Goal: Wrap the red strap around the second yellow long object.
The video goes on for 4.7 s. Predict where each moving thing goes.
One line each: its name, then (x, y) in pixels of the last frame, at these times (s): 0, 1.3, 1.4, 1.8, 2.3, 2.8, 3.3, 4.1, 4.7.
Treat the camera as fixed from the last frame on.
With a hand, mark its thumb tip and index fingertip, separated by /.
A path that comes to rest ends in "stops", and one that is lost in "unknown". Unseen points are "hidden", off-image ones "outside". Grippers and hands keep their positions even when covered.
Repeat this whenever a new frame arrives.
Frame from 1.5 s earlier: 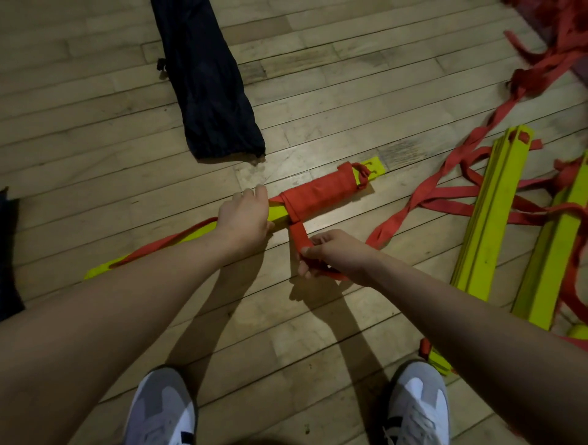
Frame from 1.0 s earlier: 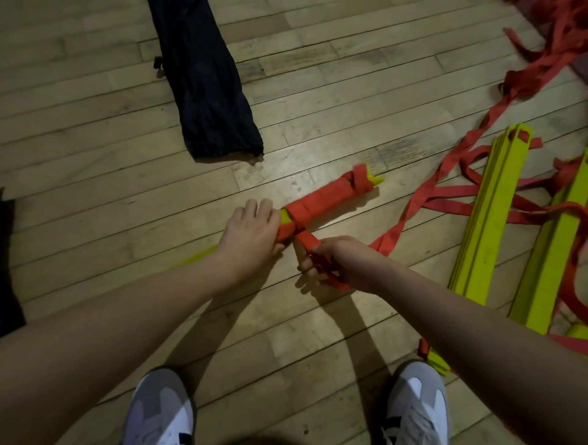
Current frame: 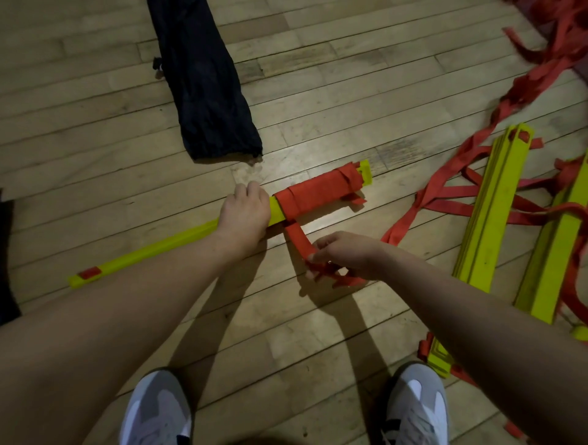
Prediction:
yellow slat bundle: (274, 210) (278, 222) (280, 230) (277, 221) (288, 236) (287, 247) (289, 236) (250, 198) (263, 230)
long red strap: (302, 243) (306, 253) (308, 256) (304, 256) (315, 254) (315, 267) (317, 244) (288, 226) (291, 240)
left hand: (255, 218)/(256, 188) (268, 247)/(263, 213) (277, 257)/(268, 224) (265, 230)/(266, 199) (291, 262)/(279, 219) (289, 259)/(276, 228) (287, 252)/(274, 220) (253, 215)/(238, 183) (263, 245)/(248, 211)
right hand: (309, 258)/(305, 265) (311, 272)/(302, 270) (313, 274)/(304, 272) (310, 278)/(308, 282) (311, 266)/(309, 264) (316, 268)/(316, 279) (305, 239)/(315, 254) (292, 238)/(291, 255) (296, 247)/(292, 250)

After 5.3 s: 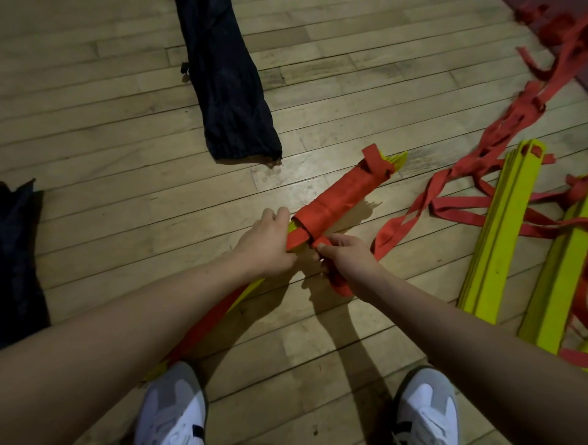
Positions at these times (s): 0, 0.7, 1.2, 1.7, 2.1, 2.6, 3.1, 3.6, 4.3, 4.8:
yellow slat bundle: (292, 229) (295, 213) (277, 206) (281, 216) (292, 214) (290, 217) (286, 221) (292, 210) (296, 224) (292, 210)
long red strap: (322, 242) (325, 219) (309, 228) (313, 228) (311, 232) (313, 239) (311, 238) (314, 240) (320, 243) (322, 239)
left hand: (298, 253)/(287, 222) (303, 232)/(291, 199) (282, 222)/(263, 192) (291, 228)/(272, 198) (296, 228)/(280, 182) (285, 231)/(277, 200) (278, 230)/(272, 210) (276, 214)/(277, 195) (282, 243)/(282, 213) (274, 225)/(273, 193)
right hand: (318, 245)/(314, 253) (318, 221)/(319, 229) (303, 236)/(306, 242) (305, 230)/(302, 235) (311, 238)/(303, 240) (311, 250)/(312, 252) (311, 246)/(306, 247) (307, 257)/(304, 260) (320, 247)/(314, 258) (318, 245)/(307, 253)

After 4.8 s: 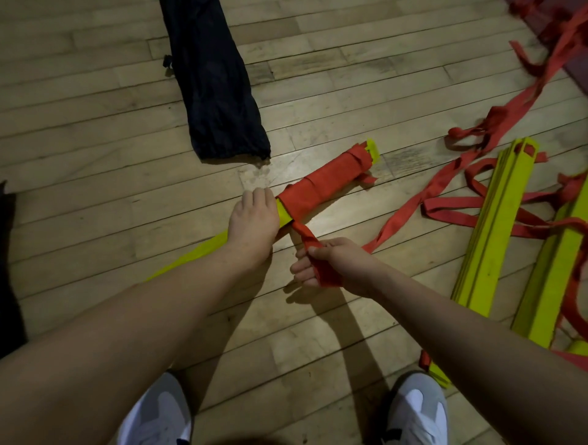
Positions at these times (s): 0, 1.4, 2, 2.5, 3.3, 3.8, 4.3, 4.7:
yellow slat bundle: (281, 212) (288, 229) (287, 208) (287, 233) (285, 214) (293, 248) (296, 229) (286, 208)
long red strap: (311, 243) (315, 254) (311, 242) (322, 265) (309, 240) (321, 265) (315, 247) (316, 246)
left hand: (262, 228)/(261, 194) (275, 253)/(285, 231) (267, 220)/(269, 194) (288, 250)/(284, 234) (269, 233)/(264, 198) (297, 267)/(302, 244) (282, 241)/(288, 207) (265, 218)/(273, 171)
right hand: (307, 250)/(296, 258) (310, 256)/(301, 262) (308, 253)/(297, 261) (310, 255)/(301, 264) (304, 248)/(297, 258) (315, 272)/(309, 275) (319, 258)/(310, 260) (338, 272)/(323, 274)

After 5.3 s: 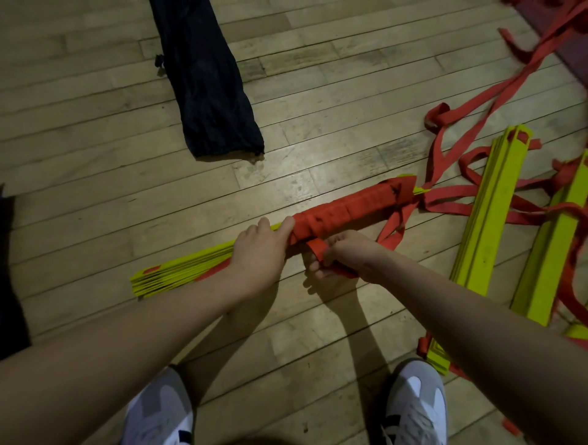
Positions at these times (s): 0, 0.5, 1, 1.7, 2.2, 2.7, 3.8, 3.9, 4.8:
yellow slat bundle: (285, 229) (287, 229) (268, 200) (270, 212) (281, 242) (278, 221) (275, 206) (274, 204) (269, 199)
long red strap: (318, 248) (317, 248) (305, 234) (301, 238) (311, 258) (306, 242) (314, 238) (310, 237) (299, 240)
left hand: (280, 241)/(287, 215) (268, 254)/(268, 230) (255, 216)/(250, 198) (258, 234)/(254, 207) (280, 260)/(285, 232) (271, 234)/(267, 192) (259, 227)/(263, 181) (253, 219)/(256, 170) (251, 221)/(254, 190)
right hand: (327, 264)/(316, 261) (320, 260)/(312, 258) (320, 256)/(313, 262) (306, 248)/(300, 263) (313, 263)/(307, 274) (307, 253)/(307, 262) (315, 258)/(310, 262) (309, 255)/(303, 258) (297, 257)/(292, 260)

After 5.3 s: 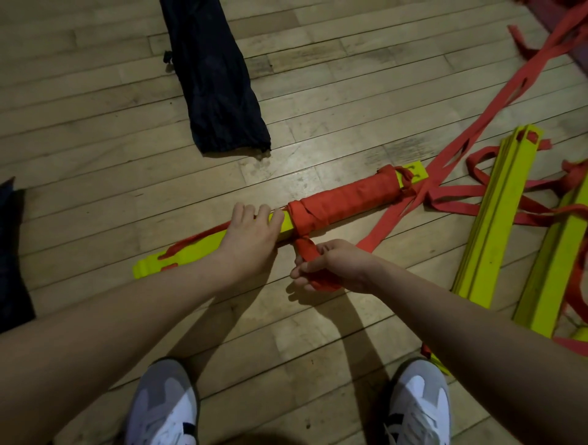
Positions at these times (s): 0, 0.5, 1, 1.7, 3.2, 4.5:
yellow slat bundle: (286, 221) (279, 207) (277, 198) (296, 224) (284, 201) (296, 234)
long red strap: (310, 251) (307, 246) (307, 241) (316, 252) (306, 240) (318, 255)
left hand: (266, 250)/(268, 219) (270, 221)/(262, 194) (255, 206)/(247, 177) (279, 243)/(285, 211) (266, 214)/(274, 188) (292, 262)/(293, 233)
right hand: (303, 270)/(296, 264) (303, 269)/(303, 268) (302, 256)/(296, 263) (313, 250)/(311, 266) (304, 258)/(300, 258) (310, 261)/(302, 263)

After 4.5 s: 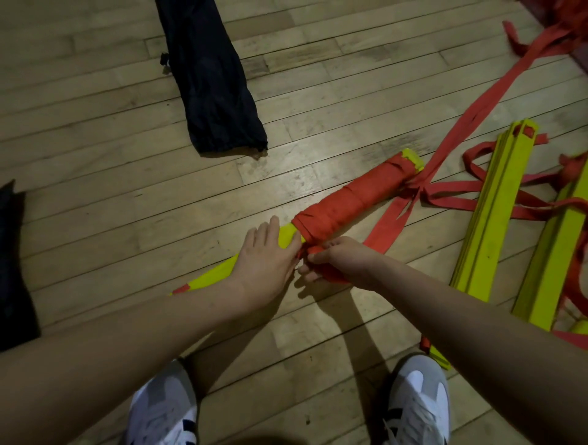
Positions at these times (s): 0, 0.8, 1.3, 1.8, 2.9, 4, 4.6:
yellow slat bundle: (294, 231) (294, 211) (304, 229) (308, 230) (305, 238) (288, 212) (297, 210)
long red strap: (316, 251) (313, 241) (317, 250) (317, 254) (317, 257) (308, 240) (308, 237)
left hand: (290, 260)/(291, 231) (271, 228)/(275, 186) (294, 256)/(287, 224) (292, 254)/(296, 213) (282, 251)/(277, 232) (268, 233)/(264, 196) (271, 240)/(261, 209)
right hand: (308, 258)/(300, 260) (311, 251)/(311, 260) (309, 255)/(304, 258) (316, 261)/(312, 268) (311, 260)/(304, 263) (307, 244)/(302, 255) (305, 246)/(299, 250)

